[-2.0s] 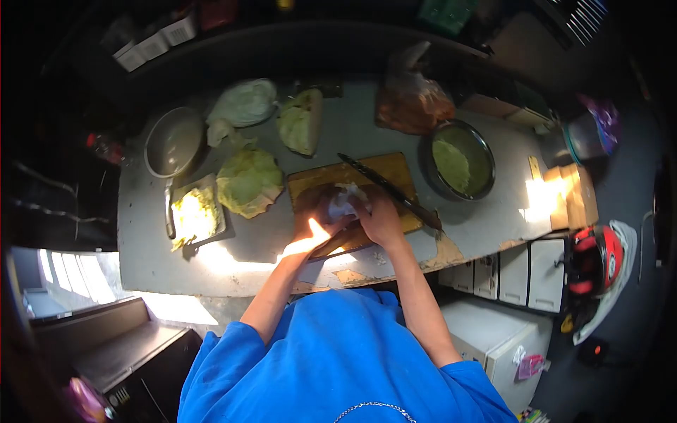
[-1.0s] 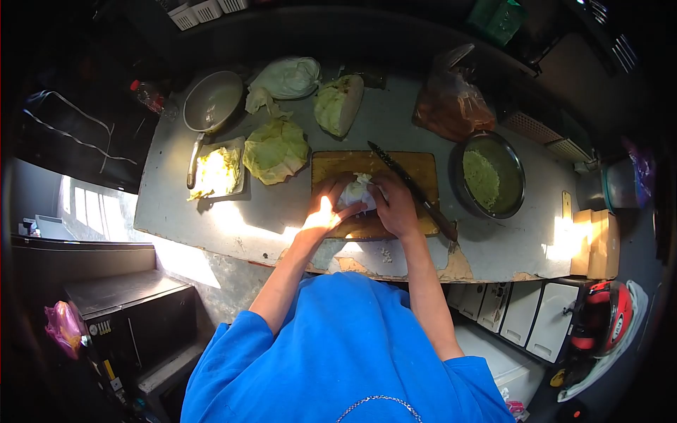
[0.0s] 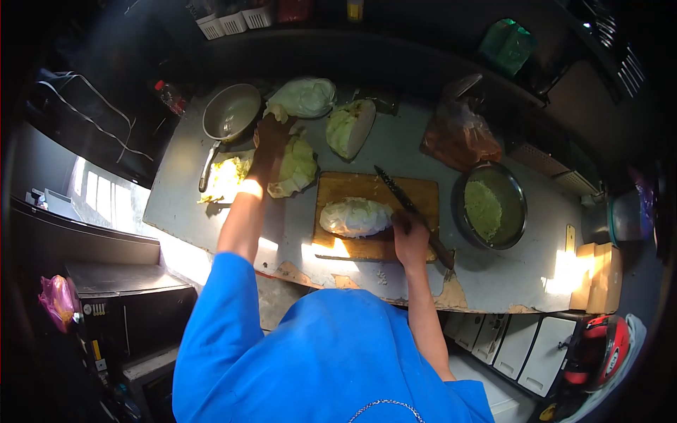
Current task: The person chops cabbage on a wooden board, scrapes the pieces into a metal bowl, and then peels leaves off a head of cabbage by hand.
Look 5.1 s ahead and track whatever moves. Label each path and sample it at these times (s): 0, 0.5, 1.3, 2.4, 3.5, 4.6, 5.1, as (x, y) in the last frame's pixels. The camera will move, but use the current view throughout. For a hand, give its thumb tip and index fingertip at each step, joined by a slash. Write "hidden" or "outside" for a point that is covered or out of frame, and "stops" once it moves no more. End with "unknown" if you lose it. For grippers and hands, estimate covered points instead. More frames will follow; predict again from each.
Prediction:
pale cabbage wedge: (355, 217) (355, 217) (354, 217) (341, 215) (349, 217) stops
large curved pale cabbage leaf: (298, 100) (346, 175) (419, 196) (413, 213) stops
torn cabbage leaf piece: hidden hidden hidden hidden hidden (380, 199) (395, 204)
left hand: (291, 119)/(282, 118) (330, 169)/(336, 154) (347, 234)/(350, 200) (349, 227)/(339, 199) (348, 226)/(341, 197) (351, 233)/(347, 207) (343, 236)/(344, 201)
right hand: (396, 218)/(400, 215) (402, 191)/(393, 186) (447, 202)/(431, 195) (348, 218)/(349, 211) (359, 212)/(366, 204) (369, 208)/(370, 216) (401, 214)/(406, 210)

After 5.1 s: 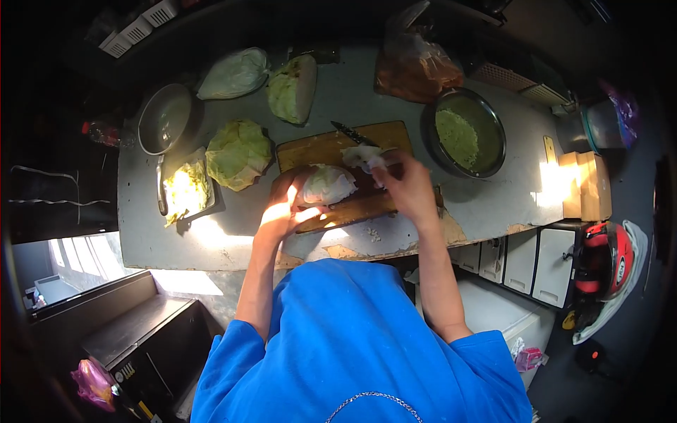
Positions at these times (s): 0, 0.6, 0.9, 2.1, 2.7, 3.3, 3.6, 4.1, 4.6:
pale cabbage wedge: (326, 185) (302, 198) (297, 187) (308, 185) (302, 184) (305, 190) (303, 189) (297, 183) (291, 190)
ragged thin cabbage leaf piece: hidden hidden hidden hidden hidden hidden hidden (315, 201) (350, 171)
left hand: (321, 208)/(310, 172) (306, 209)/(291, 176) (300, 200)/(277, 168) (304, 193)/(284, 157) (312, 194)/(277, 161) (299, 198)/(292, 161) (294, 196)/(288, 162) (302, 191)/(280, 157) (276, 192)/(292, 179)
right hand: (377, 168)/(380, 163) (302, 205)/(295, 179) (299, 194)/(304, 165) (328, 189)/(328, 159) (331, 181)/(334, 180) (370, 159)/(363, 162) (359, 167)/(362, 163) (318, 191)/(321, 178) (379, 162)/(379, 151)

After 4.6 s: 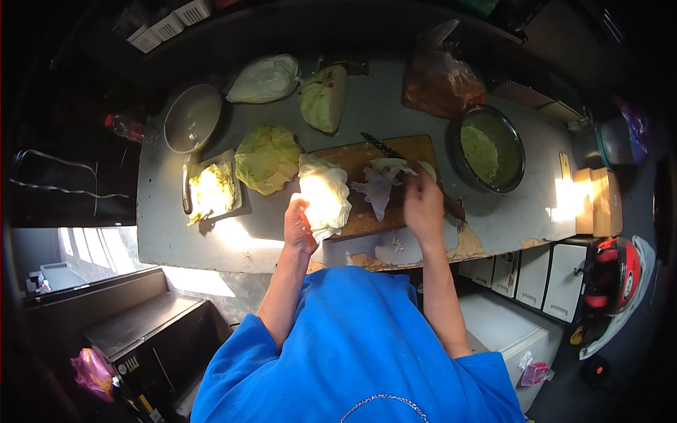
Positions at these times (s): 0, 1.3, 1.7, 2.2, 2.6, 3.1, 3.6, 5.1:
pale cabbage wedge: (324, 197) (348, 196) (348, 193) (342, 195) (342, 198) (335, 203) (327, 196) (316, 209)
thin cabbage leaf scrap: hidden hidden hidden hidden (372, 202) (380, 192) (390, 182) (390, 182)
left hand: (309, 198)/(325, 187) (330, 189)/(352, 182) (331, 190)/(346, 177) (332, 182)/(348, 181) (333, 179)/(346, 176) (307, 179)/(349, 178) (306, 180)/(328, 177) (297, 193)/(321, 186)
right hand: (410, 174)/(410, 164) (371, 215)/(381, 187) (358, 213)/(373, 181) (358, 219)/(364, 189) (368, 202)/(367, 191) (391, 177)/(404, 161) (344, 210)/(349, 193) (435, 156)/(429, 155)

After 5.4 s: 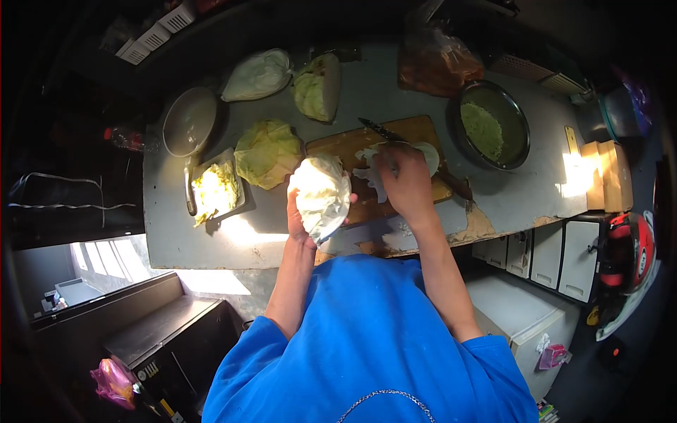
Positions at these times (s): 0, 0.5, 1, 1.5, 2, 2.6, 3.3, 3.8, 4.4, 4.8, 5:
pale cabbage wedge: (320, 196) (330, 186) (337, 184) (344, 184) (339, 185) (339, 187) (339, 192) (295, 193) (314, 196) (326, 187) (331, 189)
long white cabbage leaf piece: hidden hidden (362, 205) (371, 203) (359, 210) (385, 195) (391, 198) (456, 182) (369, 173) (374, 165) (374, 165)
left hand: (286, 182)/(329, 163) (307, 181)/(327, 167) (337, 183)/(326, 161) (334, 185)/(330, 163) (351, 200)/(328, 163) (340, 204)/(333, 169) (328, 212)/(332, 178) (284, 205)/(301, 188) (280, 204)/(304, 183) (323, 196)/(311, 167) (298, 188)/(327, 169)
right hand: (379, 157)/(385, 144) (341, 214)/(349, 182) (363, 206)/(362, 193) (373, 198)/(371, 191) (360, 204)/(367, 192) (393, 181)/(394, 177) (400, 182)/(400, 175) (469, 167)/(467, 163) (375, 180)/(374, 165) (339, 195)/(344, 171) (352, 186)/(352, 171)

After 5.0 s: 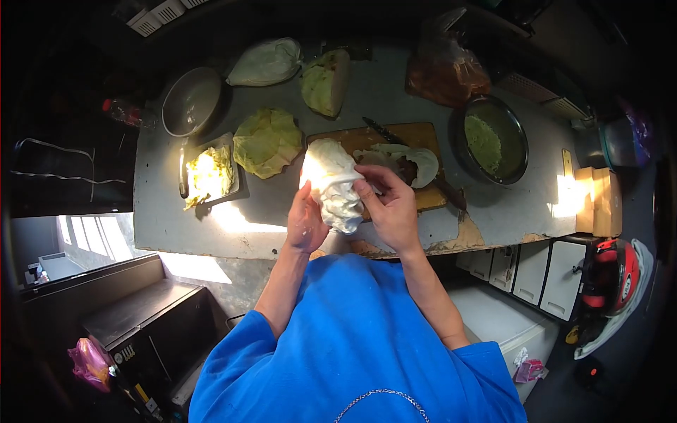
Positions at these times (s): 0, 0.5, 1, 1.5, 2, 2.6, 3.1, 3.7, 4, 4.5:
pale cabbage wedge: (332, 184) (341, 182) (346, 186) (347, 182) (347, 182) (348, 183) (349, 180) (351, 179) (349, 187) (335, 185)
broad white cabbage leaf piece: hidden hidden hidden hidden hidden hidden hidden (381, 169) (392, 158) (428, 151)
left hand: (298, 180)/(329, 164) (326, 188)/(314, 153) (362, 216)/(348, 168) (366, 206)/(347, 158) (367, 206)/(349, 157) (366, 208)/(346, 161) (366, 209)/(346, 161) (370, 205)/(346, 158) (351, 211)/(342, 169) (308, 174)/(347, 160)
right hand: (354, 184)/(355, 169) (337, 194)/(356, 158) (353, 196)/(356, 166) (354, 197)/(353, 177) (356, 185)/(357, 173) (352, 186)/(360, 173) (367, 181)/(370, 177) (374, 168)/(382, 154) (400, 157)/(392, 152) (425, 153)/(414, 144)

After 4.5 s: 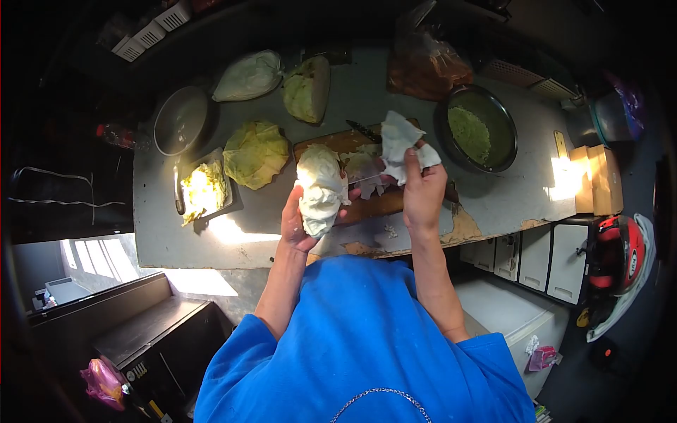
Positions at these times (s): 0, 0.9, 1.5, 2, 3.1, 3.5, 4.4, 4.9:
pale cabbage wedge: (320, 189) (320, 203) (328, 206) (330, 198) (318, 197) (325, 188) (314, 197) (252, 204)
broad white cabbage leaf piece: (404, 146) (374, 151) stops
crinkled cabbage leaf piece: hidden hidden (353, 201) (368, 192) (364, 176) (365, 165) stops
small crumpled cabbage scrap: hidden hidden hidden hidden hidden (350, 181) (346, 189) (381, 174)
curled cabbage leaf fragment: hidden hidden hidden hidden hidden hidden (329, 170) (332, 189)
left hand: (293, 181)/(331, 163) (298, 187)/(328, 182) (306, 187)/(341, 183) (306, 200)/(332, 183) (295, 202)/(321, 180) (325, 196)/(309, 164) (292, 193)/(321, 182) (232, 206)/(254, 181)
right hand: (405, 149)/(394, 142) (329, 200)/(326, 181) (352, 203)/(357, 196) (375, 193)/(379, 177) (362, 186)/(370, 161) (348, 190)/(351, 177) (349, 185)/(338, 179) (383, 179)/(377, 164)

